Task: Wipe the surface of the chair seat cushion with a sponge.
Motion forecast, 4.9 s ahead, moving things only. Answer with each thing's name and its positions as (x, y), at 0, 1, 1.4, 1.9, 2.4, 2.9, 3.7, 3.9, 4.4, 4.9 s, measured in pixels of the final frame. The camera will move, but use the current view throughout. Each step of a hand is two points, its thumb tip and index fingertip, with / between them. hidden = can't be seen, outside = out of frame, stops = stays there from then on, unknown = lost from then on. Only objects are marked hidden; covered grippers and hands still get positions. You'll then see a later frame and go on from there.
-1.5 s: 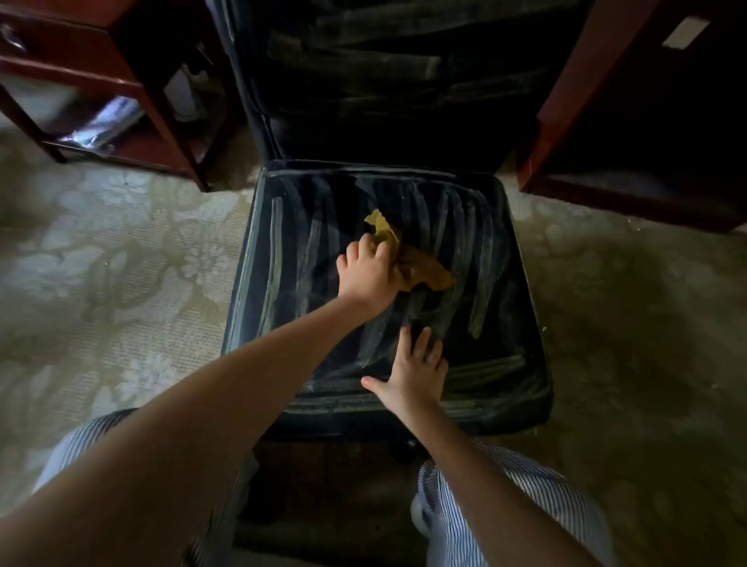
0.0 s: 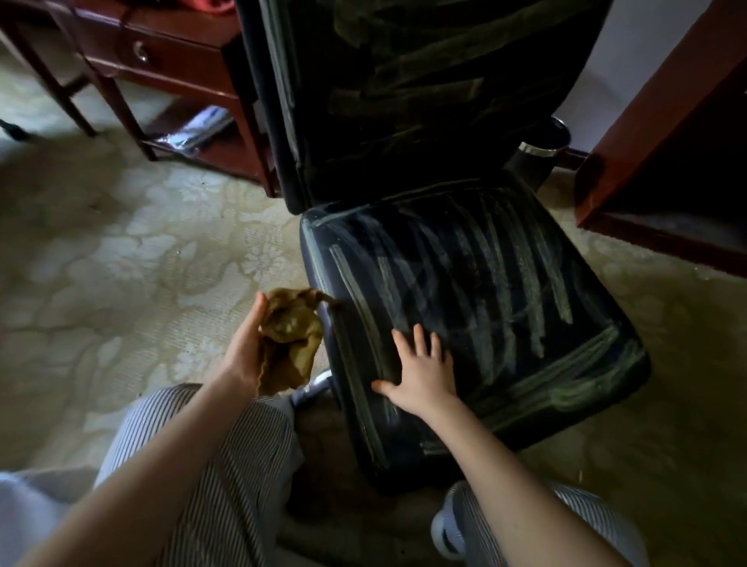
yellow-brown sponge cloth: (289, 336) (272, 252) (285, 254) (311, 295) (274, 237) (310, 270) (290, 238) (307, 232) (333, 290) (291, 234)
black leather swivel chair: (461, 298) (441, 287) (447, 281) stops
left hand: (271, 292)/(300, 313) (284, 253)/(287, 246) (284, 254)/(293, 250) (320, 302)/(318, 290) (293, 231)/(287, 221) (325, 274)/(323, 263) (322, 218)/(318, 213) (332, 229)/(327, 226) (360, 302)/(360, 301) (297, 223)/(293, 224)
right hand: (373, 378)/(394, 325) (340, 297)/(344, 263) (340, 301)/(345, 274) (339, 298)/(345, 273) (361, 300)/(360, 281) (363, 304)/(364, 284) (370, 296)/(368, 281) (372, 295)/(372, 273) (379, 297)/(381, 281) (398, 307)/(399, 290)

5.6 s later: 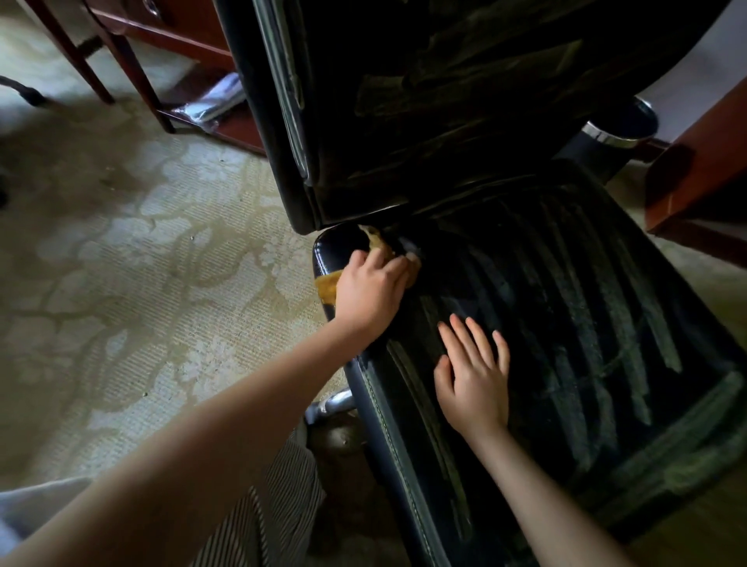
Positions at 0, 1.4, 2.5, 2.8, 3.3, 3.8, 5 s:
yellow-brown sponge cloth: (373, 257) (408, 247) (419, 268) (461, 352) (365, 271) (447, 389) (376, 417)
black leather swivel chair: (502, 316) (504, 323) (512, 337) (513, 347) (513, 347) (518, 348) (507, 340)
left hand: (402, 272)/(400, 272) (429, 278)/(426, 265) (436, 295)/(436, 285) (470, 385)/(479, 372) (378, 282)/(384, 268) (458, 431)/(480, 405) (378, 442)/(390, 418)
right hand: (444, 354)/(443, 325) (452, 353)/(455, 319) (454, 435)/(501, 364) (457, 440)/(498, 369) (456, 441)/(500, 368) (460, 441)/(502, 368) (420, 472)/(471, 386)

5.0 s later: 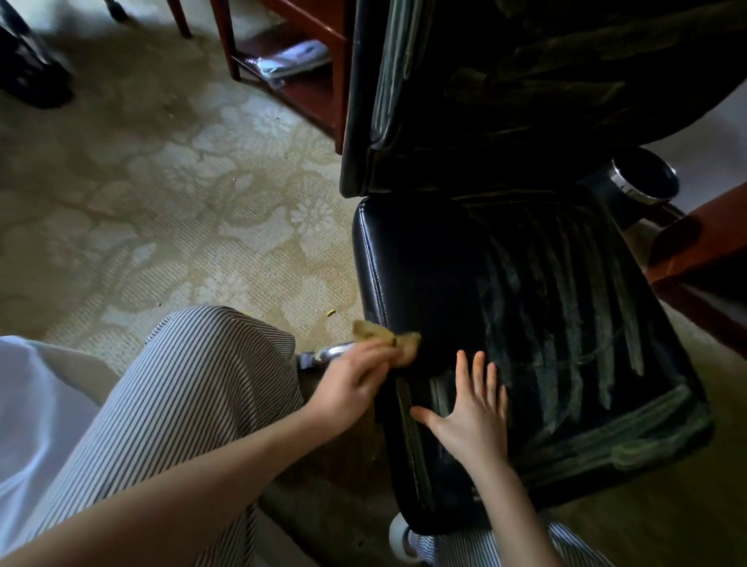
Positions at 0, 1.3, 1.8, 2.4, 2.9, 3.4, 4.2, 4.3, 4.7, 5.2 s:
yellow-brown sponge cloth: (386, 344) (356, 320) (382, 238) (336, 298) (407, 215) (386, 277) (442, 221) (442, 220) (432, 290) (460, 240)
black leather swivel chair: (508, 310) (502, 303) (497, 312) (506, 322) (504, 320) (512, 320) (515, 321) (518, 319) (522, 322) (524, 326)
left hand: (385, 362)/(397, 349) (351, 346)/(360, 321) (375, 255)/(386, 243) (328, 320)/(337, 307) (400, 233)/(412, 223) (377, 305)/(391, 298) (445, 249)/(451, 230) (441, 249)/(450, 229) (424, 321)/(432, 312) (453, 256)/(463, 245)
right hand: (411, 397)/(468, 341) (374, 336)/(443, 308) (371, 343)/(436, 302) (368, 332)/(434, 296) (392, 369)/(455, 310) (394, 364)/(454, 309) (432, 372)/(489, 317) (432, 370)/(490, 315) (430, 367)/(488, 315) (452, 352)/(491, 313)

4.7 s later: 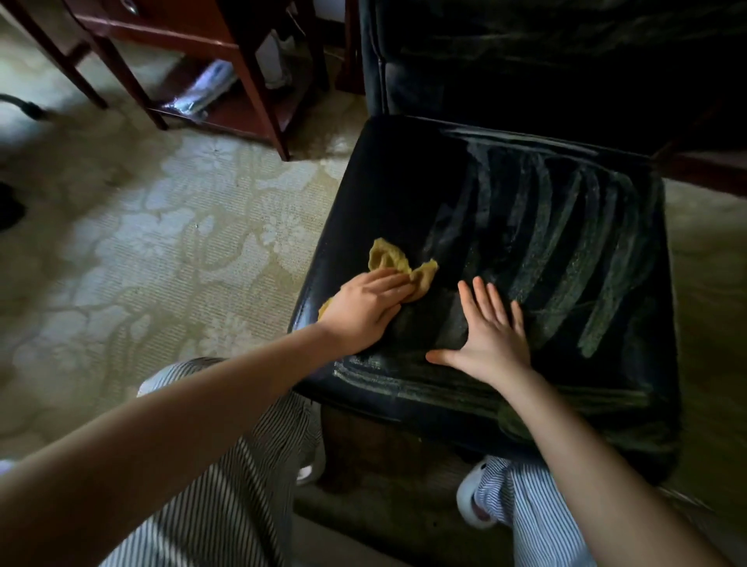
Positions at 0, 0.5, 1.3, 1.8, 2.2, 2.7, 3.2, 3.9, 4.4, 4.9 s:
yellow-brown sponge cloth: (397, 270) (406, 209) (431, 234) (436, 285) (425, 147) (458, 180) (464, 296) (413, 140) (491, 192) (479, 317)
left hand: (398, 305)/(407, 292) (404, 228)/(413, 212) (430, 259)/(443, 247) (435, 300)/(449, 293) (442, 168)/(438, 142) (462, 204)/(469, 188) (459, 325)/(477, 316) (429, 148)/(431, 134) (493, 213)/(501, 201) (472, 352)/(499, 338)
right hand: (422, 347)/(464, 273) (436, 327)/(465, 270) (481, 277)/(485, 259) (491, 281)/(491, 263) (483, 283)/(487, 264) (487, 280)/(496, 254) (500, 280)/(513, 251) (497, 275)/(494, 262) (504, 272)/(520, 241) (524, 295)/(526, 275)

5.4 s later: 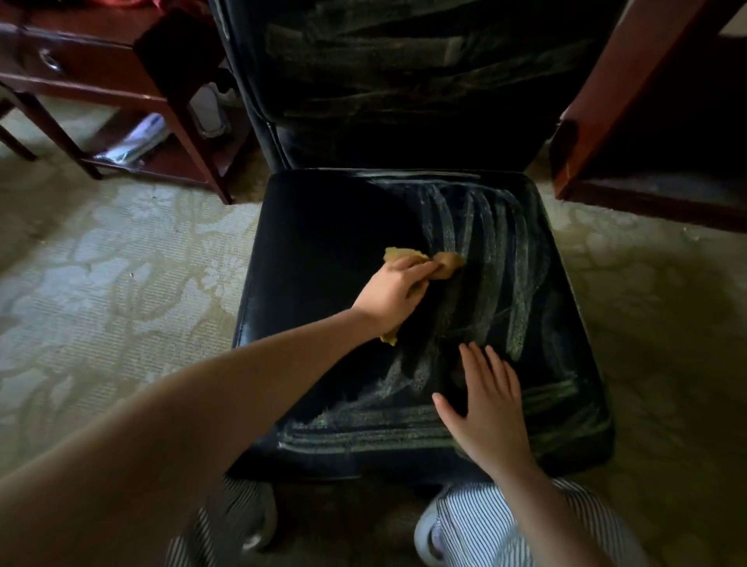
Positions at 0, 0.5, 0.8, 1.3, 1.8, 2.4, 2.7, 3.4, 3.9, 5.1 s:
yellow-brown sponge cloth: (416, 267) (425, 329) (388, 370) (280, 337) (355, 395) (251, 400) (271, 405) (227, 361) (205, 399) (205, 340)
black leather swivel chair: (414, 295) (411, 297) (411, 297) (410, 303) (410, 302) (408, 305) (406, 304) (392, 308) (389, 312) (362, 315)
left hand: (422, 285)/(432, 264) (409, 356)/(431, 343) (371, 395)/(390, 390) (278, 362)/(288, 339) (378, 458)/(385, 417) (255, 450)/(258, 397) (287, 453)/(282, 403) (228, 399)/(232, 359) (198, 403)/(200, 387) (186, 336)/(187, 315)
right hand: (435, 395)/(461, 357) (423, 412)/(464, 345) (425, 411)/(465, 346) (415, 435)/(450, 356) (393, 444)/(397, 368) (384, 445)/(392, 367) (373, 442)/(382, 365) (348, 434)/(367, 360) (344, 436)/(366, 360) (297, 411)/(316, 332)

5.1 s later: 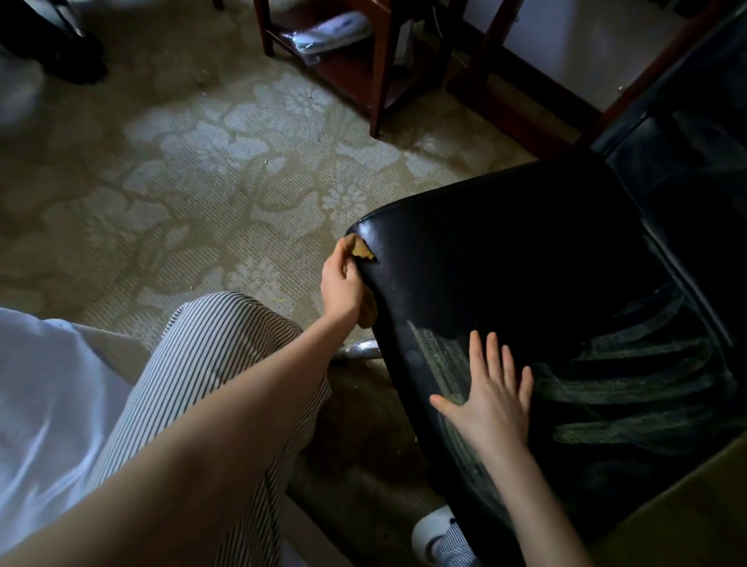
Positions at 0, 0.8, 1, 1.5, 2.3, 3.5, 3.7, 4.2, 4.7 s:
yellow-brown sponge cloth: (361, 269) (397, 339) (375, 293) (400, 245) (412, 310) (464, 358) (472, 335) (469, 241) (486, 336)
black leather swivel chair: (543, 333) (547, 326) (547, 325) (552, 322) (557, 330) (565, 331) (559, 334) (569, 332) (568, 339)
left hand: (351, 258)/(355, 238) (379, 365)/(389, 336) (354, 291)/(360, 258) (400, 256)/(404, 236) (421, 293)/(423, 292) (484, 409)/(482, 380) (484, 357)/(484, 330) (488, 268)/(484, 246) (503, 370)/(504, 349)
right hand: (431, 381)/(483, 322) (421, 344)/(475, 297) (425, 363)/(483, 314) (447, 369)/(510, 329) (460, 374)/(511, 336) (480, 418)/(538, 362) (482, 421)/(539, 363) (483, 421)/(546, 364) (482, 420)/(558, 367)

